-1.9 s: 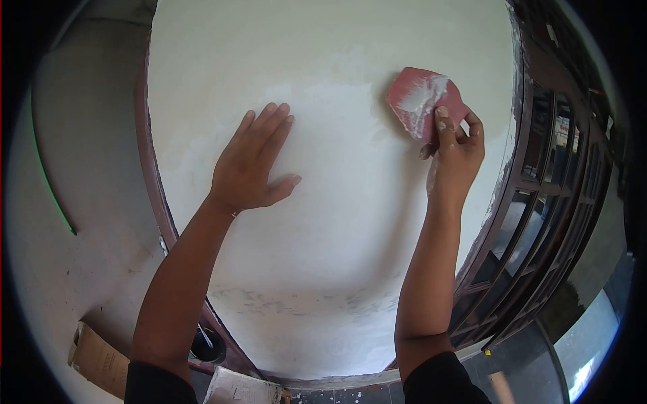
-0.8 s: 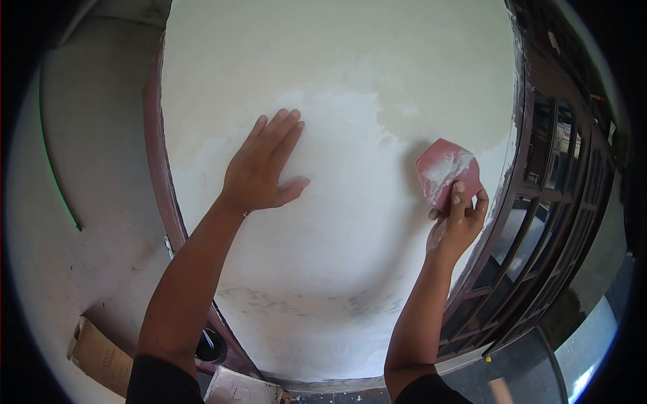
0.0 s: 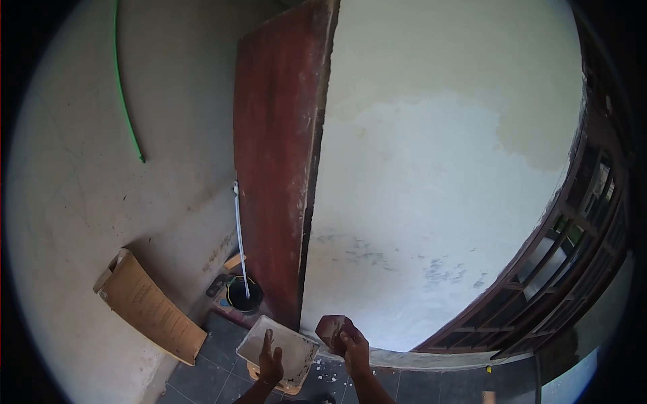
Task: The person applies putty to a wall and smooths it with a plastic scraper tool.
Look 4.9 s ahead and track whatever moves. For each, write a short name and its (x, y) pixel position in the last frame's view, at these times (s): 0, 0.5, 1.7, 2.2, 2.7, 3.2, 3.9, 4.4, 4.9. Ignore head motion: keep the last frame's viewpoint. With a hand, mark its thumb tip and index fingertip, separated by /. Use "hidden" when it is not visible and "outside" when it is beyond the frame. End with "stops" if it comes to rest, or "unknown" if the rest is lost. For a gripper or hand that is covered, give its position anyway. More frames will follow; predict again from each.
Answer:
red plastic putty scraper: (334, 332) (296, 338) (284, 369) (282, 370) (282, 368) (293, 357) (361, 281) (503, 144) (482, 145)
left hand: (281, 346)/(268, 328) (228, 354)/(223, 340) (259, 377)/(276, 379) (259, 377)/(276, 379) (259, 376)/(276, 379) (249, 376)/(262, 380) (272, 271)/(276, 254) (427, 153)/(443, 113) (426, 162)/(445, 124)
right hand: (342, 333)/(344, 325) (300, 340)/(302, 333) (287, 365)/(288, 364) (286, 368)/(285, 365) (283, 365)/(279, 361) (298, 354)/(295, 350) (383, 285)/(367, 273) (497, 157)/(506, 146) (461, 156)/(478, 142)

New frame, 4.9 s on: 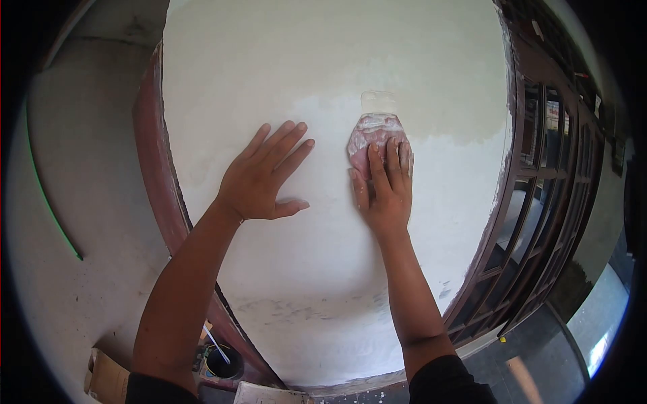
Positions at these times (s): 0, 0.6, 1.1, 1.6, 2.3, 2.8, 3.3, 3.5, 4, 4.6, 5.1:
red plastic putty scraper: (378, 145) (383, 143) (383, 126) (386, 124) (389, 147) (382, 161) (384, 153) (387, 153) (386, 138) (386, 155) (387, 155)
right hand: (354, 171)/(371, 145) (358, 171)/(376, 145) (358, 158)/(376, 130) (361, 160)/(377, 133) (361, 181)/(380, 151) (360, 198)/(376, 166) (359, 188)/(378, 155) (360, 192)/(380, 159) (359, 178)/(378, 146) (360, 184)/(379, 154) (360, 187)/(380, 155)

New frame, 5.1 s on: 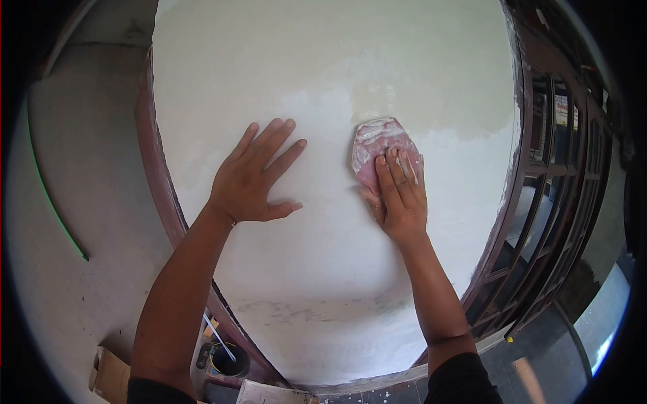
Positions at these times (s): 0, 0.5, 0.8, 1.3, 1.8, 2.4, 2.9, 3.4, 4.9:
red plastic putty scraper: (385, 151) (382, 140) (379, 151) (375, 160) (383, 163) (384, 122) (381, 120) (401, 184) (386, 129)
right hand: (357, 186)/(377, 152) (354, 178)/(374, 144) (353, 182)/(372, 149) (350, 191)/(367, 158) (355, 197)/(374, 165) (353, 163)/(374, 128) (351, 162)/(373, 128) (405, 202)/(416, 183) (401, 136)/(411, 136)

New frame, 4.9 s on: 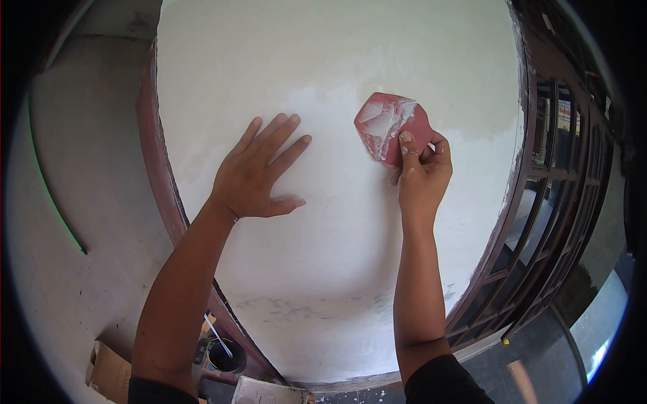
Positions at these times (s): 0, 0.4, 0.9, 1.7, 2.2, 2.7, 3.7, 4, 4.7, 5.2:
red plastic putty scraper: (392, 127) (381, 105) (360, 169) (295, 396) outside outside outside outside (263, 397) (332, 267)
left hand: (299, 196)/(308, 138) (300, 198)/(307, 138) (298, 197)/(305, 138) outside outside outside outside outside outside (197, 289)/(180, 241)
right hand: (407, 135)/(416, 135) (396, 143)/(391, 115) (369, 205)/(360, 178) (300, 398)/(300, 395) outside outside outside outside (272, 398)/(265, 392) (374, 272)/(342, 256)

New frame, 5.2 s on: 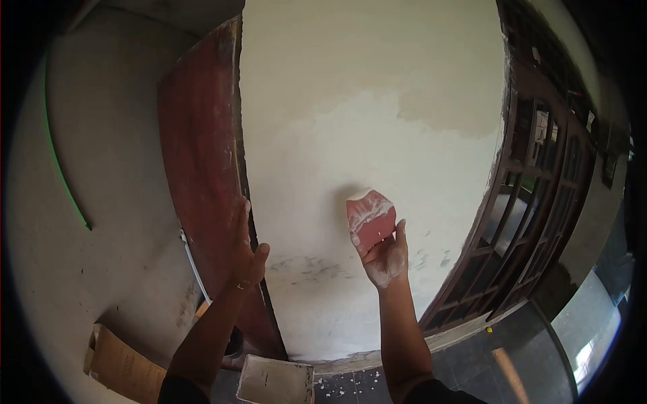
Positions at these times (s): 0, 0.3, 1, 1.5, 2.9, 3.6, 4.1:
red plastic putty scraper: (371, 219) (428, 131) (414, 115) (421, 105) (424, 99) stops
left hand: (266, 235)/(244, 197) (317, 184)/(323, 132) (343, 179)/(345, 134) (342, 179)/(343, 134) unknown
right hand: (403, 221)/(378, 212) (460, 142)/(437, 130) (394, 128)/(412, 109) (400, 122)/(418, 102) (405, 121)/(422, 98) (402, 120)/(421, 100) (400, 119)/(418, 98)

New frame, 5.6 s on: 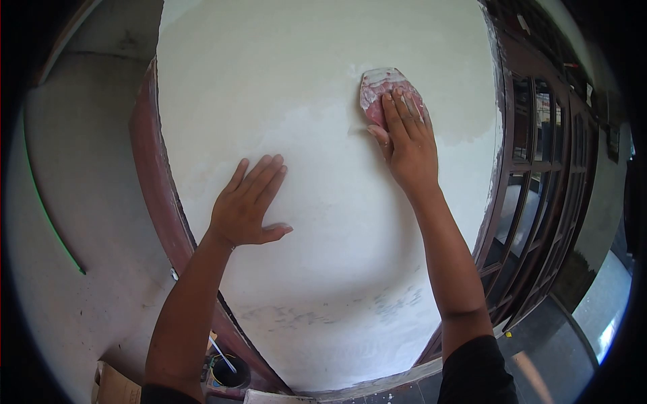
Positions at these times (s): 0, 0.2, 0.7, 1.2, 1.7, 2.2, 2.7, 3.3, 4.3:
red plastic putty scraper: (390, 99) (390, 139) (378, 134) (378, 133) (385, 94) (377, 99) (374, 79) (383, 57) (372, 98)
right hand: (369, 133)/(387, 100) (368, 167)/(385, 136) (358, 162)/(375, 130) (357, 158)/(374, 127) (365, 114)/(382, 87) (356, 118)/(376, 91) (352, 105)/(373, 77) (364, 78)/(385, 54) (352, 120)/(372, 92)

